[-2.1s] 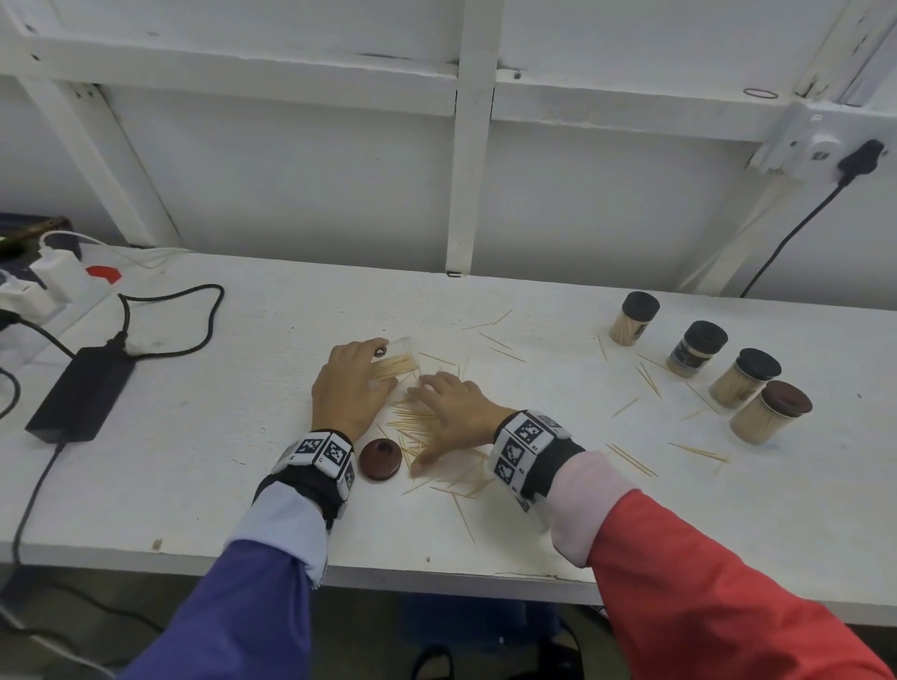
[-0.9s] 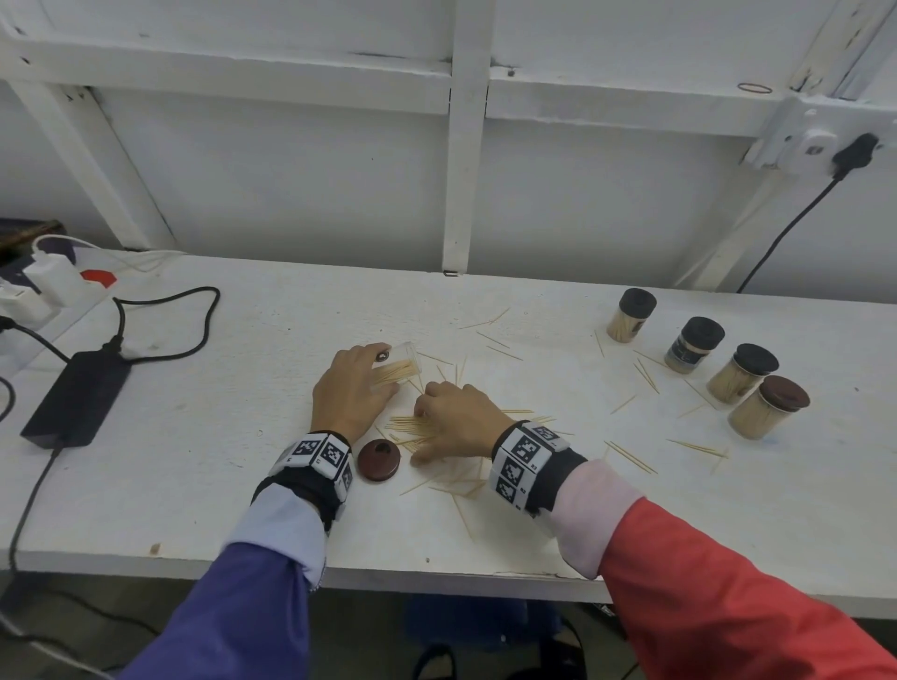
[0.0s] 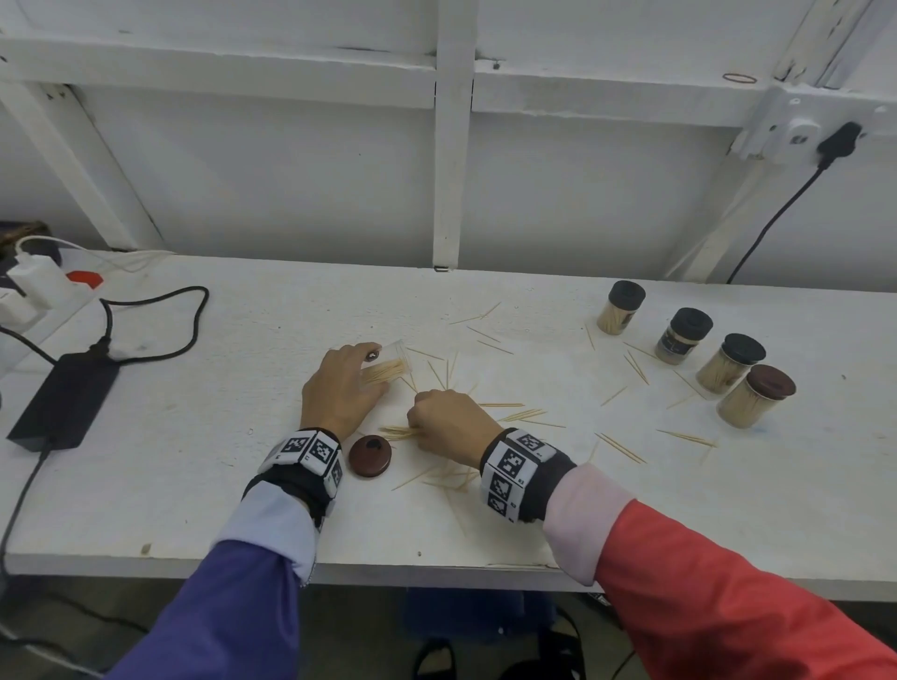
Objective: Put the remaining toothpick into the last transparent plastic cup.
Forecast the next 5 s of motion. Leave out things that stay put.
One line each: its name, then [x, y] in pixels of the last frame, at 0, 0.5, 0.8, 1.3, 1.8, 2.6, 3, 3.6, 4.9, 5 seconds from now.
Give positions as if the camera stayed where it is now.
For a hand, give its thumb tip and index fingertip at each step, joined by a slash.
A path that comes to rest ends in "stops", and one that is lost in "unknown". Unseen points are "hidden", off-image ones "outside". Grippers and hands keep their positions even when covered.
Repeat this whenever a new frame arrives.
clear plastic toothpick cup: [384, 363] [386, 365] [387, 368] [381, 367] [402, 381] [409, 387] [409, 388] [411, 384] [401, 364] [402, 364]
bunch of toothpicks: [402, 432] [414, 418] [423, 409] [423, 374] [420, 374] [419, 385] [419, 389] hidden hidden hidden
left hand: [384, 382]/[375, 348] [385, 385]/[377, 350] [386, 386]/[380, 350] [380, 382]/[374, 349] [406, 401]/[405, 362] [413, 411]/[413, 369] [416, 412]/[415, 373] [426, 403]/[415, 374] [413, 386]/[392, 367] [412, 387]/[391, 365]
right hand: [432, 426]/[433, 429] [439, 406]/[435, 408] [453, 398]/[448, 403] [464, 386]/[450, 386] [471, 409]/[448, 396] [435, 382]/[432, 384] [436, 386]/[427, 377] [448, 368]/[424, 350] [433, 407]/[430, 374] [420, 436]/[423, 388]

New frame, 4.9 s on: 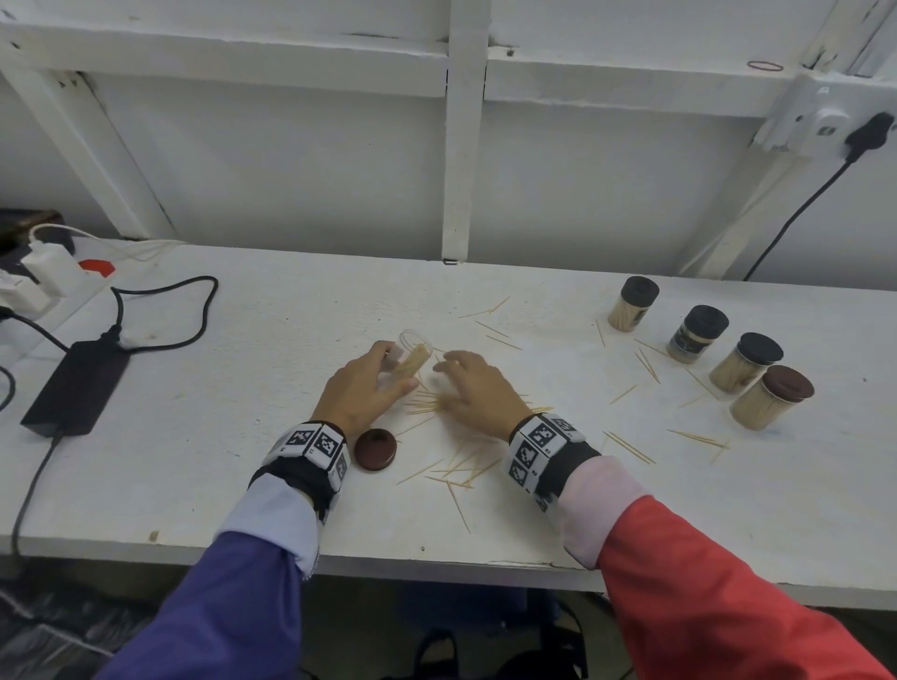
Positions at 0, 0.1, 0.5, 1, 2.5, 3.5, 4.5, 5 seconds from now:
clear plastic toothpick cup: [408, 358] [408, 358] [410, 358] [409, 360] [416, 377] [402, 359] [407, 364] [408, 367]
bunch of toothpicks: [428, 402] [428, 402] [427, 410] [430, 408] [426, 378] hidden hidden hidden
left hand: [419, 380]/[398, 361] [419, 381]/[398, 359] [417, 382]/[398, 358] [417, 382]/[397, 357] [423, 402]/[415, 366] [414, 380]/[390, 355] [416, 386]/[395, 361] [417, 389]/[398, 364]
right hand: [439, 402]/[436, 368] [426, 430]/[429, 382] [438, 406]/[436, 400] [448, 394]/[445, 396] [448, 380]/[437, 369] [466, 396]/[437, 373] [484, 389]/[464, 392] [464, 417]/[470, 396]

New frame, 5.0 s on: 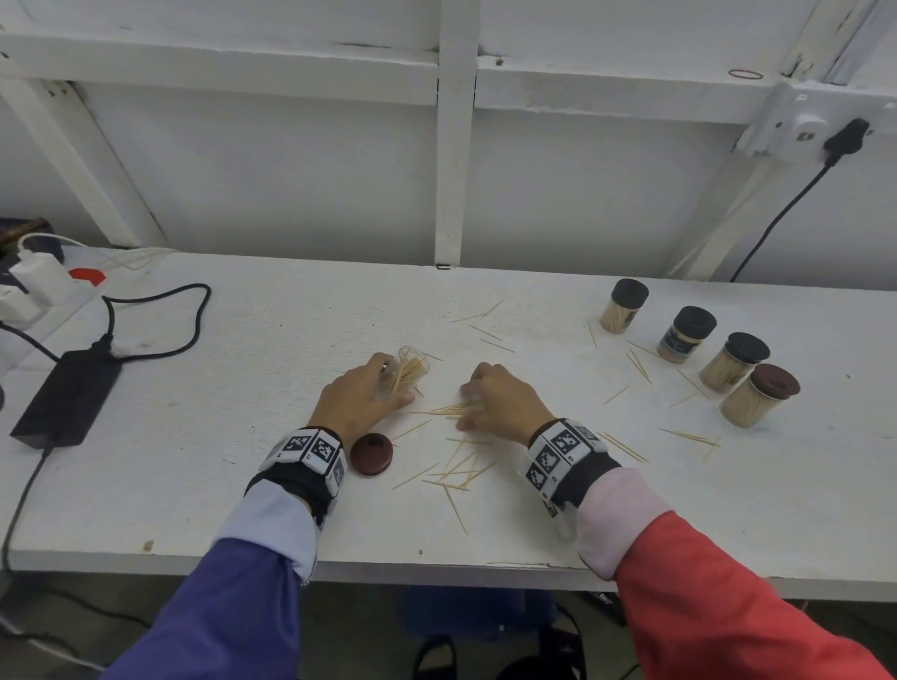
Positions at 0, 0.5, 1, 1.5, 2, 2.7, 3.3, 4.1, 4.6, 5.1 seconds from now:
clear plastic toothpick cup: [404, 372] [403, 373] [399, 368] [419, 386] [424, 391] [425, 387] [385, 340] [398, 365] stops
bunch of toothpicks: [448, 411] [449, 407] [457, 372] [435, 383] [437, 387] [436, 383] hidden hidden hidden hidden
left hand: [413, 394]/[393, 369] [414, 397]/[393, 369] [405, 391]/[388, 363] [429, 411]/[418, 378] [431, 419]/[424, 394] [430, 411]/[421, 383] [400, 360]/[374, 334] [396, 383]/[388, 349] stops
right hand: [460, 420]/[465, 400] [477, 403]/[473, 406] [473, 363]/[475, 371] [453, 384]/[447, 382] [453, 385]/[446, 374] [471, 374]/[443, 357] [514, 353]/[502, 327] [504, 320]/[496, 322] [495, 310]/[480, 308] [493, 329]/[480, 332]

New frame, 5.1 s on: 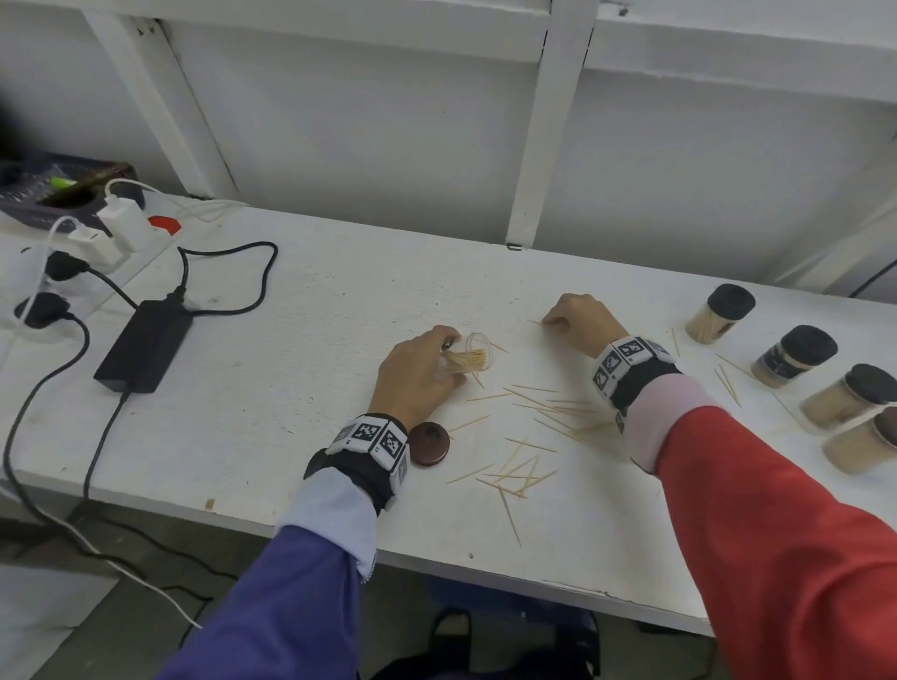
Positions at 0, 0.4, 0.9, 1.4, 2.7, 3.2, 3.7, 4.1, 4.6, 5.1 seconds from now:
small bunch of toothpicks: [544, 322] [550, 343] [550, 366] [517, 358] [534, 405] [534, 406] [517, 324] [489, 352] hidden hidden
single toothpick: hidden hidden hidden hidden hidden [545, 389] [545, 389] [545, 389] [525, 374] [505, 359]
left hand: [460, 374]/[454, 336] [460, 376]/[456, 340] [457, 377]/[456, 345] [458, 378]/[458, 345] [485, 382]/[465, 354] [485, 386]/[466, 354] [481, 392]/[470, 357] [480, 390]/[470, 356] [481, 380]/[460, 354] [483, 382]/[461, 351]
right hand: [565, 323]/[548, 324] [577, 344]/[564, 350] [571, 373]/[572, 374] [533, 367]/[538, 366] [564, 405]/[554, 407] [557, 403]/[561, 405] [515, 321]/[515, 324] [499, 343]/[494, 332] [558, 363]/[524, 355] [557, 378]/[552, 381]

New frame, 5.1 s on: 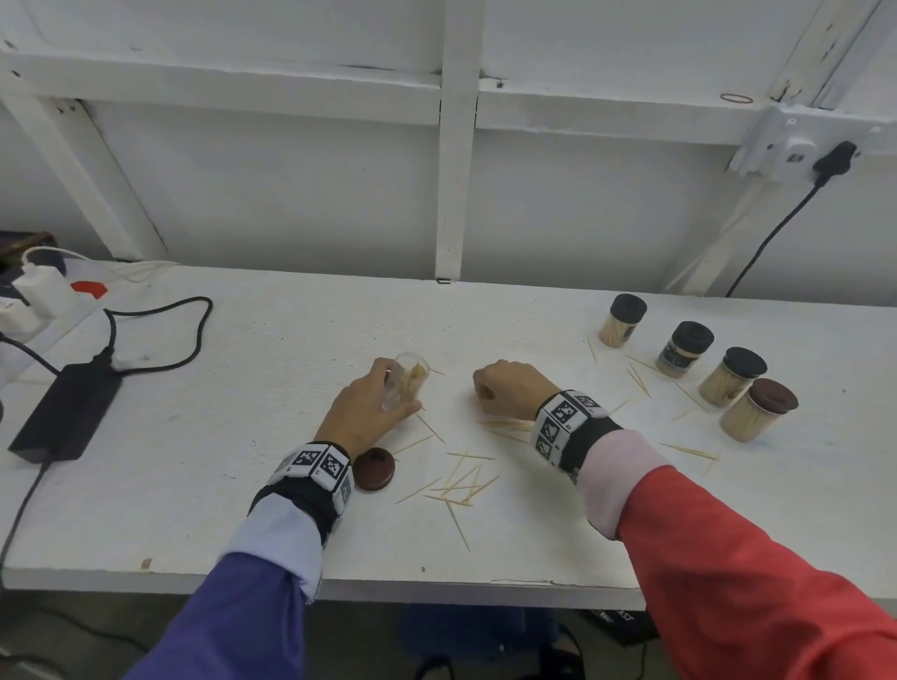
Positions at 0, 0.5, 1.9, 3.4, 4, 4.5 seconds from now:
clear plastic toothpick cup: [405, 380] [409, 384] [416, 390] [411, 385] [390, 369] [394, 371]
single toothpick: [435, 375] [414, 363] hidden hidden hidden hidden
small bunch of toothpicks: [506, 428] [506, 428] [499, 425] [432, 365] hidden hidden
left hand: [421, 402]/[399, 377] [425, 405]/[406, 378] [415, 409]/[411, 371] [421, 404]/[409, 378] [394, 386]/[375, 357] [399, 390]/[382, 362]
right hand: [489, 392]/[486, 395] [413, 352]/[414, 345] [517, 427]/[514, 429] [426, 356]/[424, 354] [408, 447]/[416, 422] [428, 422]/[421, 427]

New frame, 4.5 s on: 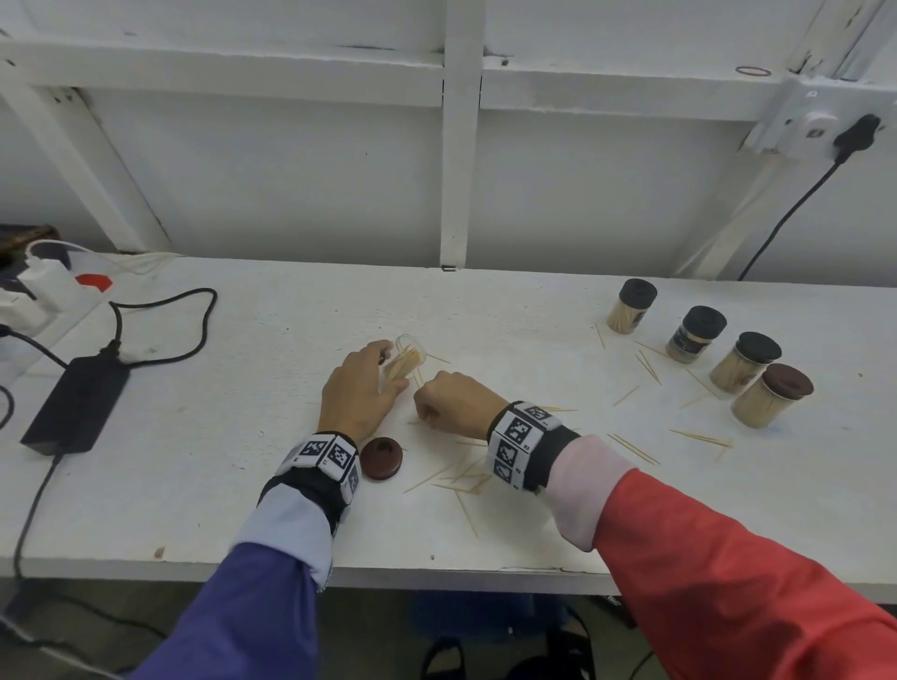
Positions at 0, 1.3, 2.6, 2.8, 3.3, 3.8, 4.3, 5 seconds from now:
clear plastic toothpick cup: [399, 360] [384, 345] [391, 349] [390, 349] [390, 351] [409, 363] [374, 336] [384, 350]
few toothpicks: [418, 419] [419, 381] [426, 391] [428, 395] [439, 394] [412, 346] hidden hidden
single toothpick: hidden hidden [400, 394] [400, 394] [400, 394] [397, 391] [395, 388] [404, 333]
left hand: [405, 380]/[387, 352] [391, 362]/[367, 336] [397, 367]/[373, 337] [398, 366]/[374, 337] [398, 369]/[374, 340] [419, 374]/[401, 356] [384, 351]/[360, 335] [386, 369]/[369, 338]
right hand: [435, 412]/[428, 416] [409, 381]/[436, 354] [440, 387]/[442, 385] [445, 386]/[441, 388] [448, 381]/[450, 383] [412, 338]/[408, 334] [402, 388]/[402, 385] [425, 321]/[416, 324]

